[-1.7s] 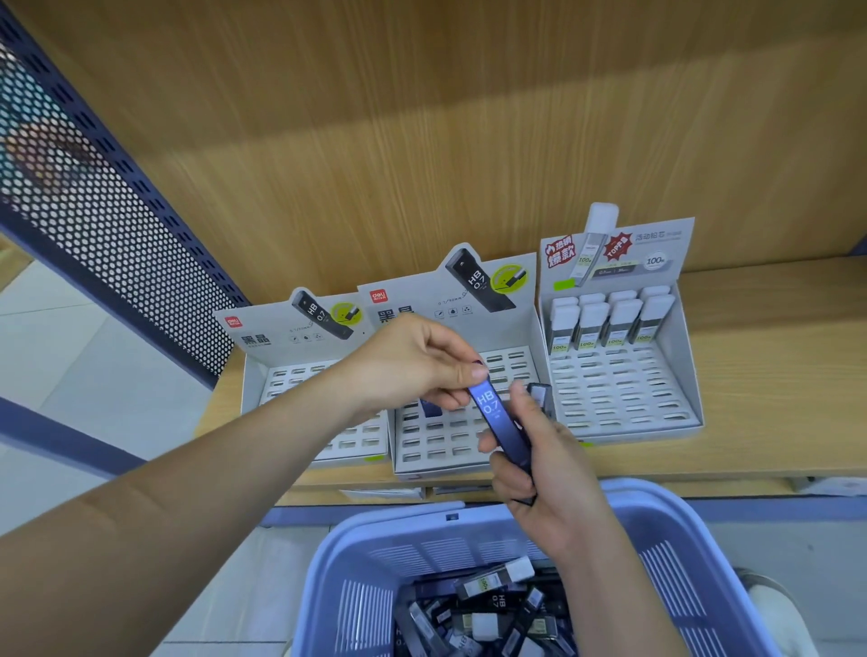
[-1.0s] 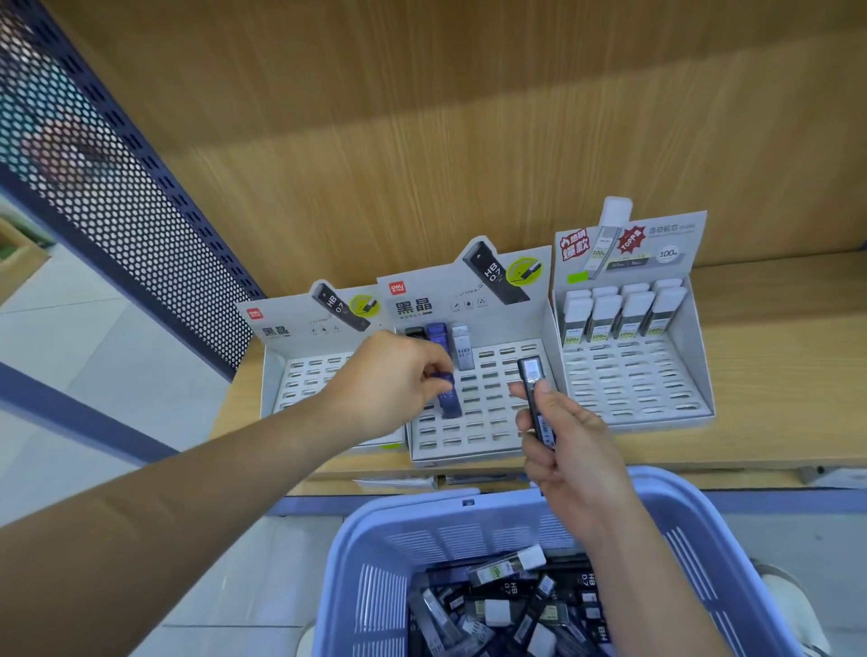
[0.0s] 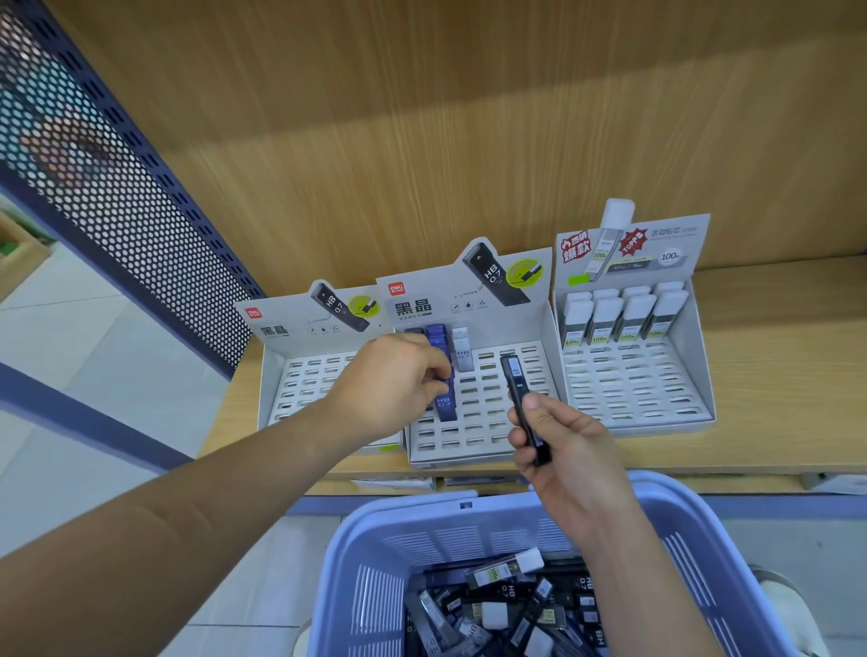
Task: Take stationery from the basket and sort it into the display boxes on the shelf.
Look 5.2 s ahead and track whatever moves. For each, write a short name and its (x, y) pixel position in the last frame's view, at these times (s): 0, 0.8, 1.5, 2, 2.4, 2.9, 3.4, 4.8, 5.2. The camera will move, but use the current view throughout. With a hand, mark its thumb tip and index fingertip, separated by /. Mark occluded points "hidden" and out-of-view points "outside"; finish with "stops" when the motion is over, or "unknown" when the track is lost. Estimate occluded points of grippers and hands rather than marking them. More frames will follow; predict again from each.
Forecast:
black HB lead case: (524, 406) (488, 397) (403, 365) (409, 368) (414, 369) stops
silver HB lead case: hidden hidden hidden hidden hidden hidden hidden (507, 650) (527, 592)
left hand: (448, 381)/(451, 372) (467, 357)/(466, 351) (395, 345)/(396, 336) (406, 353)/(409, 352) (409, 348)/(419, 344) (417, 390)/(446, 398) (476, 645)/(488, 655) (503, 579)/(493, 567) (491, 508)/(496, 535)
right hand: (519, 401)/(506, 400) (502, 395)/(484, 399) (478, 424)/(480, 386) (467, 432)/(464, 399) (465, 436)/(463, 400) (496, 430)/(485, 404) (580, 589)/(578, 583) (527, 591)/(528, 600) (510, 544)/(479, 575)

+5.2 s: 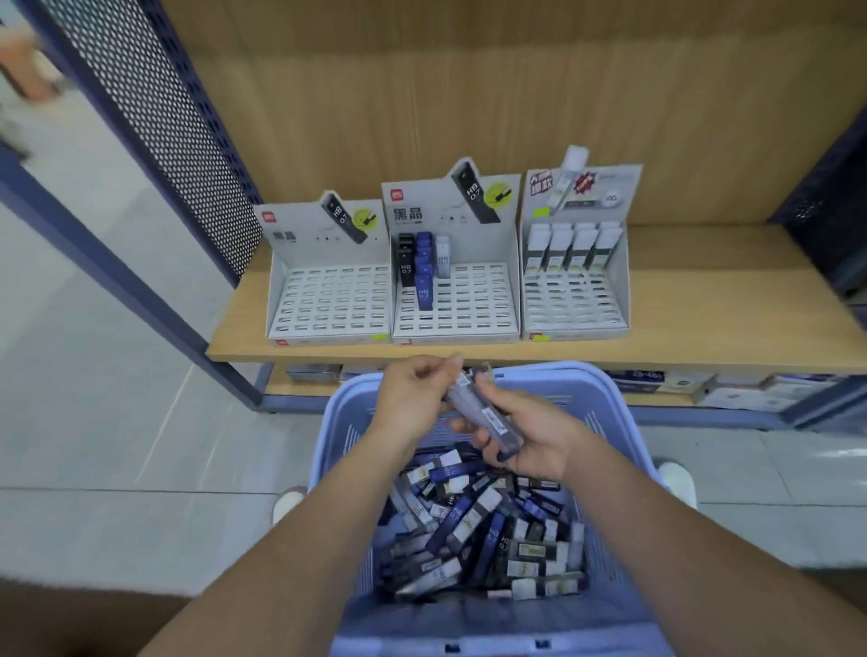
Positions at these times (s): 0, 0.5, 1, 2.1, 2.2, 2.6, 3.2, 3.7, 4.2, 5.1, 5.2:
silver HB lead case: (481, 410) (448, 374) (447, 305) (442, 239) (443, 247) (445, 258) (447, 247) (447, 247) (447, 247) hidden hidden
silver HB lead case: hidden hidden hidden (504, 262) (501, 264) (495, 268) (484, 258) (478, 261) (468, 252) (446, 262) (446, 262)
silver HB lead case: hidden hidden (484, 299) (520, 268) (517, 270) (514, 275) (514, 263) (519, 259) (520, 275) (497, 293) (495, 294)
blue HB lead case: (500, 452) (497, 407) (492, 371) (501, 327) (498, 326) (499, 331) (503, 302) (501, 301) (503, 307) (507, 316) (507, 317)
clear lead case with white cap: hidden (491, 330) (504, 321) (533, 278) (530, 278) (530, 283) (527, 277) (530, 278) (533, 280) (525, 289) (526, 290)
left hand: (461, 356)/(463, 376) (478, 317)/(459, 288) (435, 275)/(436, 267) (437, 221)/(444, 219) (440, 234)/(445, 236) (443, 247)/(447, 255) (466, 231)/(489, 228) (471, 225)/(471, 228) (451, 228)/(454, 221) (444, 242)/(451, 242) (444, 244)/(451, 243)
right hand: (472, 376)/(448, 405) (445, 367)/(450, 355) (457, 319)/(459, 320) (492, 279)/(493, 278) (488, 278)/(490, 277) (487, 283)/(488, 288) (488, 271)/(478, 275) (489, 261)/(470, 276) (495, 274)/(504, 276) (493, 285)/(491, 288) (492, 285)/(487, 291)

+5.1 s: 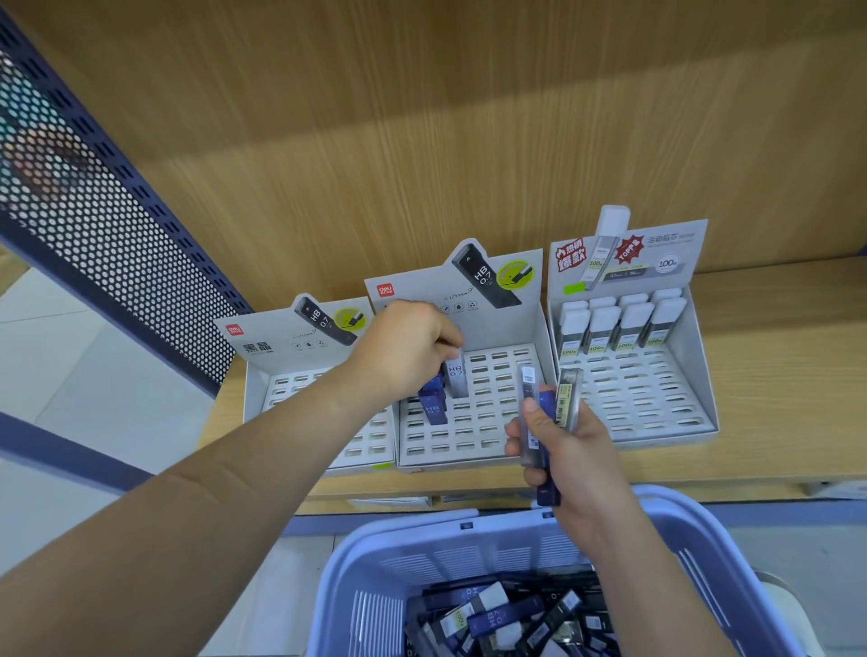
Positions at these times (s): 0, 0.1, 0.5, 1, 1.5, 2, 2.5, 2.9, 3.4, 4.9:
silver HB lead case: (530, 410) (527, 411) (523, 413) (515, 416) (486, 374) (456, 387) (457, 385) (456, 385) (456, 383) (458, 392)
blue HB lead case: (547, 444) (547, 445) (545, 448) (539, 452) (542, 447) (545, 442) (542, 442) (539, 442) (533, 437) (434, 414)
clear lead case with white cap: (568, 404) (569, 404) (560, 404) (551, 401) (563, 399) (570, 417) (566, 417) (562, 419) (561, 422) (525, 421)
left hand: (451, 344)/(460, 340) (452, 346)/(460, 343) (447, 348)/(450, 359) (496, 371)/(505, 364) (461, 341)/(458, 331) (452, 365)/(456, 357) (457, 368)/(469, 348) (457, 364)/(456, 356) (445, 352)/(455, 354) (430, 394)/(446, 382)
right hand: (523, 400)/(521, 403) (521, 401)/(515, 406) (515, 401)/(505, 415) (513, 399)/(492, 406) (515, 400)/(504, 403) (531, 412)/(519, 394) (526, 410)/(517, 397) (523, 413)/(512, 397) stops

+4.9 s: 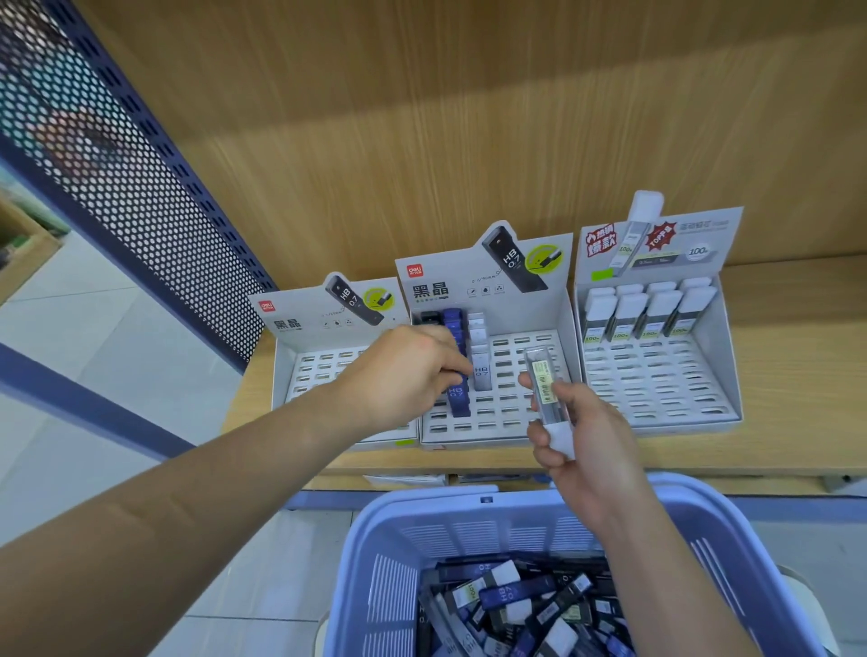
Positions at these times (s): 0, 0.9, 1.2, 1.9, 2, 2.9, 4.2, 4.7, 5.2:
clear lead case with white cap: (549, 402) (544, 388) (543, 385) (600, 309) (602, 315) (597, 330) stops
clear lead case with white cap: hidden hidden hidden hidden hidden hidden hidden outside (539, 594)
left hand: (458, 372)/(472, 362) (454, 364)/(467, 360) (514, 349)/(534, 325) (597, 279)/(596, 272) (610, 288)/(606, 281) (606, 305)/(594, 311) outside/(482, 656) outside (520, 623)/(524, 626)
right hand: (546, 387)/(532, 382) (541, 380)/(523, 365) (543, 365)/(504, 372) (656, 388)/(639, 382) (656, 384)/(638, 373) (623, 407)/(639, 362) outside/(595, 650) outside/(582, 614) (530, 598)/(534, 602)

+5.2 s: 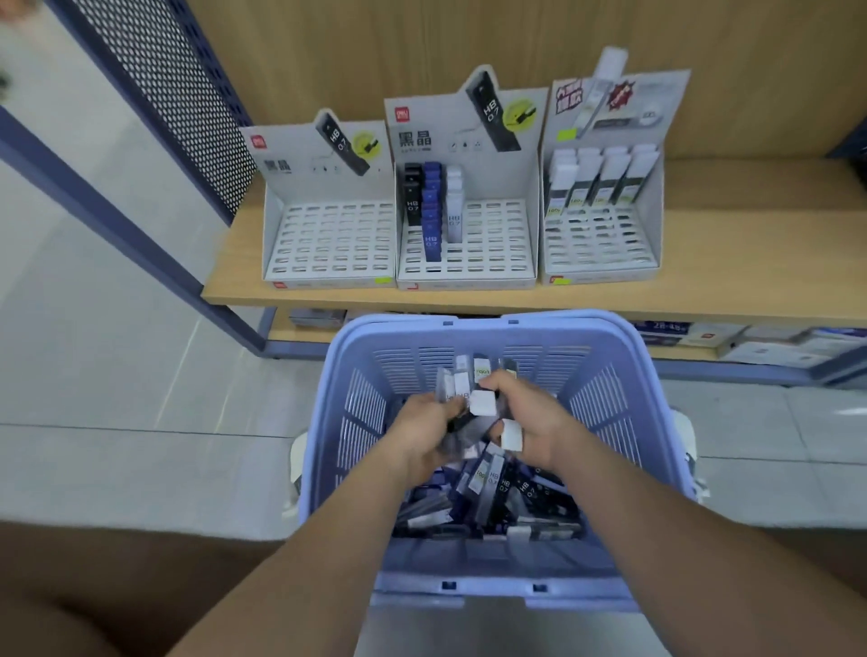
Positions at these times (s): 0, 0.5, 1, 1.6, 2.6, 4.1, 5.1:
silver HB lead case: hidden (472, 371) (462, 347) (453, 322) (438, 175) (458, 223) hidden
silver HB lead case: hidden hidden (441, 314) (418, 305) (481, 252) (505, 235) (462, 208)
clear lead case with white cap: (482, 387) (500, 369) (504, 366) (490, 364) (503, 291) (515, 268) (530, 267)
bunch of black and silver lead cases: (499, 413) (505, 413) (520, 380) (517, 360) (525, 301) (534, 277) (546, 275)
left hand: (465, 402)/(468, 407) (493, 378)/(486, 408) (462, 315)/(474, 327) (442, 292)/(468, 286) (439, 139)/(437, 127) (460, 199)/(464, 204) (461, 166)/(457, 165)
right hand: (475, 388)/(478, 395) (485, 364)/(478, 363) (488, 359)/(482, 333) (453, 336)/(461, 322) (477, 257)/(477, 258) (496, 240)/(496, 246) (520, 234)/(520, 241)

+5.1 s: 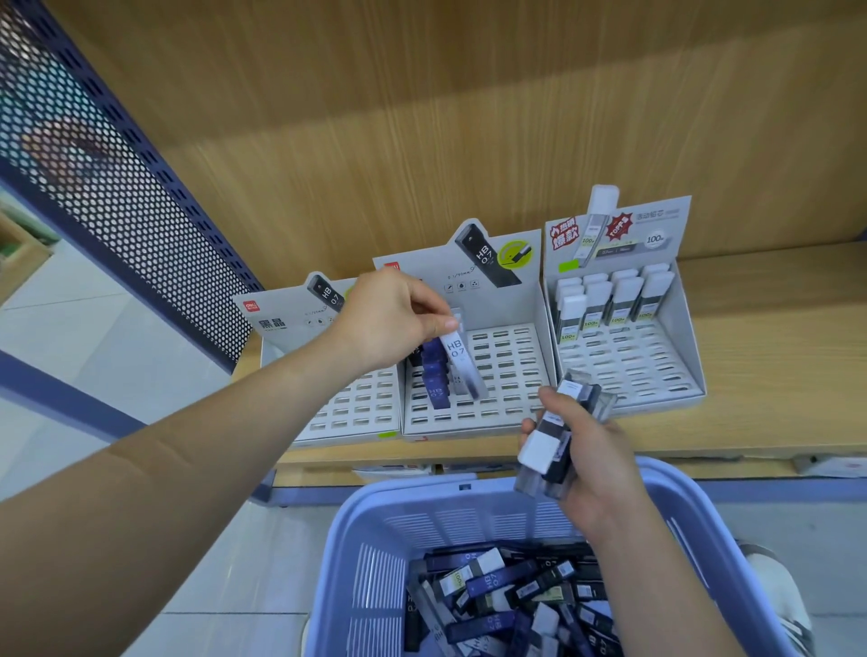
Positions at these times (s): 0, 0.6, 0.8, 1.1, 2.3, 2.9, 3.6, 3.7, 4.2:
silver HB lead case: (463, 360) (460, 383) (462, 384) (460, 387) (465, 392) stops
clear lead case with white cap: (551, 427) (542, 430) (537, 431) (523, 427) (508, 378) (535, 369) (577, 320) (579, 321) (581, 328)
bunch of black and silver lead cases: (572, 436) (562, 441) (555, 442) (549, 443) (564, 432) (601, 422) (674, 432) stops
left hand: (456, 322)/(452, 321) (464, 357)/(458, 364) (463, 356)/(463, 361) (445, 360)/(451, 362) (476, 360)/(496, 356) (498, 347)/(527, 328) (585, 303)/(568, 297) (581, 305)/(566, 303) (576, 295)/(570, 298)
right hand: (533, 388)/(534, 394) (527, 388)/(526, 401) (525, 396)/(525, 401) (512, 395)/(509, 398) (552, 360)/(532, 388) (550, 391)/(557, 372) (656, 385)/(653, 380) (653, 386)/(649, 382) (648, 382)/(637, 382)

